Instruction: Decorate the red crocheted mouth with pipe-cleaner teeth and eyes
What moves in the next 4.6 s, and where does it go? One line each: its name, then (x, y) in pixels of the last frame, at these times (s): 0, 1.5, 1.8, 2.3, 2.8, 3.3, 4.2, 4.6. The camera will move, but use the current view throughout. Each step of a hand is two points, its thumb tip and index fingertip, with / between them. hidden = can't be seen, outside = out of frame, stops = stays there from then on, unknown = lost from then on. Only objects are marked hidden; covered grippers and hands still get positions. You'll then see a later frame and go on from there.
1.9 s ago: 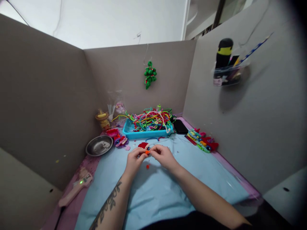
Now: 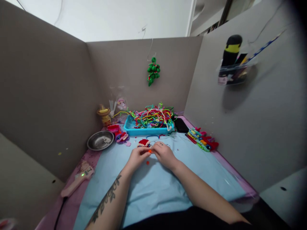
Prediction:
left hand: (151, 154)/(153, 150) (150, 149)/(148, 157) (150, 147)/(148, 153) (150, 149)/(147, 149) (150, 149)/(147, 150) (151, 151)/(152, 149) (149, 148)/(151, 148) unknown

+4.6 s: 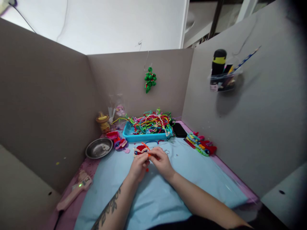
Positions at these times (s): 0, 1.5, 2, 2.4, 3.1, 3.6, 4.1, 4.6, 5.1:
orange pipe-cleaner coil: (149, 154) (148, 157) (147, 156) (148, 153) (147, 155) (139, 151) (139, 152) (138, 148) (144, 152)
small metal scissors: (163, 151) (163, 151) (163, 151) (163, 151) (163, 151) (160, 152) (158, 155) (149, 162) (149, 164)
right hand: (149, 156)/(148, 153) (151, 157)/(150, 161) (148, 158)/(149, 162) (150, 156)/(152, 159) (151, 155)/(150, 160) (165, 154)/(164, 153) (164, 154)/(163, 154) (149, 169)/(154, 169) (150, 170)/(150, 174)

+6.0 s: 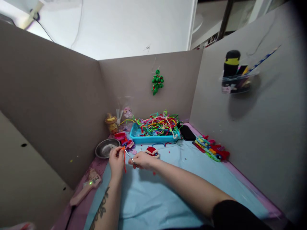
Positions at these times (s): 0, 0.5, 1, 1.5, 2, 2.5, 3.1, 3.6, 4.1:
orange pipe-cleaner coil: (123, 148) (126, 150) (127, 150) (127, 150) (127, 150) (129, 151) (130, 151) (128, 150) (122, 149)
small metal scissors: (130, 158) (131, 163) (134, 161) (132, 163) (133, 162) (132, 165) (134, 163) (134, 161) (149, 148)
left hand: (123, 149)/(123, 148) (127, 150)/(127, 149) (127, 150)/(127, 149) (128, 151)/(128, 149) (127, 150)/(127, 149) (130, 151)/(129, 150) (130, 151)/(130, 150) (129, 151)/(129, 150) (122, 149)/(123, 148)
right hand: (128, 162)/(134, 167) (128, 171)/(130, 175) (132, 164)/(129, 176) (133, 162)/(133, 177) (130, 164)/(135, 174) (133, 161)/(129, 182) (137, 155)/(131, 176) (136, 159)/(137, 171) (144, 152)/(148, 159)

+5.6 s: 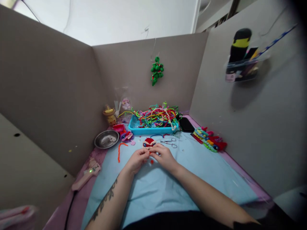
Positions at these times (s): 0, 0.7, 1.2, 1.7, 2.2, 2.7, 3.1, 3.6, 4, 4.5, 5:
orange pipe-cleaner coil: (150, 152) (151, 155) (150, 155) (150, 153) (153, 153) (151, 154) (150, 156) (151, 156) (150, 156) (158, 157) (151, 160)
orange pipe-cleaner coil: (152, 162) (152, 162) (152, 162) (152, 162) (152, 162) (152, 162) (152, 162) (152, 162) (152, 162) (149, 161) (146, 160)
left hand: (151, 154)/(150, 156) (152, 155)/(152, 156) (152, 157)/(152, 154) (151, 153)/(150, 149) (146, 152)/(147, 151) (153, 157)/(153, 157) (153, 159)/(150, 149) (151, 155)/(148, 149) (150, 152)/(148, 150) (152, 162)/(152, 159) (147, 160)/(148, 160)
right hand: (150, 154)/(147, 153) (152, 156)/(150, 155) (152, 155)/(149, 154) (152, 155)/(148, 153) (154, 153)/(152, 151) (154, 157)/(150, 154) (153, 157)/(149, 154) (153, 157)/(149, 155) (152, 158)/(149, 155) (158, 158)/(157, 157) (152, 161)/(151, 160)

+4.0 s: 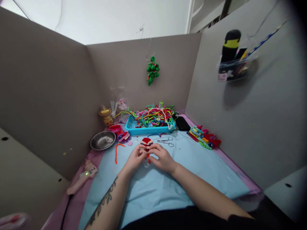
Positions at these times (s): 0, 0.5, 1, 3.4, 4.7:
orange pipe-cleaner coil: (148, 155) (156, 156) (149, 159) hidden (153, 146)
pink hot glue gun: (83, 178) (83, 178) (83, 178) (91, 156) (147, 165)
left hand: (148, 151)/(146, 150) (150, 161)/(149, 158) (144, 160)/(145, 159) (99, 160)/(100, 154) (144, 174)/(147, 166)
right hand: (150, 158)/(147, 155) (156, 157)/(154, 157) (150, 160)/(149, 159) (143, 160)/(142, 160) (153, 146)/(153, 147)

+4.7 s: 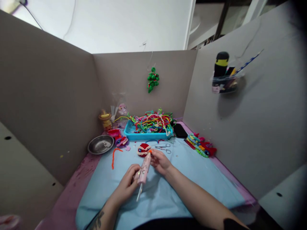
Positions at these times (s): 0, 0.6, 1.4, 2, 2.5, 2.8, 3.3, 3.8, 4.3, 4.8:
orange pipe-cleaner coil: (151, 151) (151, 151) (151, 151) (151, 152) (151, 151) (150, 152) (152, 148) (150, 148) (152, 145) hidden
pink hot glue gun: (144, 170) (144, 169) (145, 170) (146, 171) (145, 171) (143, 170) (112, 163) (89, 176) stops
left hand: (141, 179)/(144, 172) (141, 179)/(144, 172) (141, 179)/(144, 173) (143, 181)/(145, 173) (142, 181)/(144, 171) (140, 179)/(142, 168) (108, 172)/(107, 163) (110, 165)/(109, 156) (137, 150)/(135, 148) (142, 151)/(140, 148)
right hand: (151, 152)/(150, 153) (151, 152)/(151, 153) (151, 151)/(150, 152) (151, 152)/(151, 152) (152, 152)/(151, 152) (151, 153)/(150, 154) (152, 148)/(152, 150) (150, 148)/(151, 149) (152, 144)/(152, 145) (151, 145)/(151, 148)

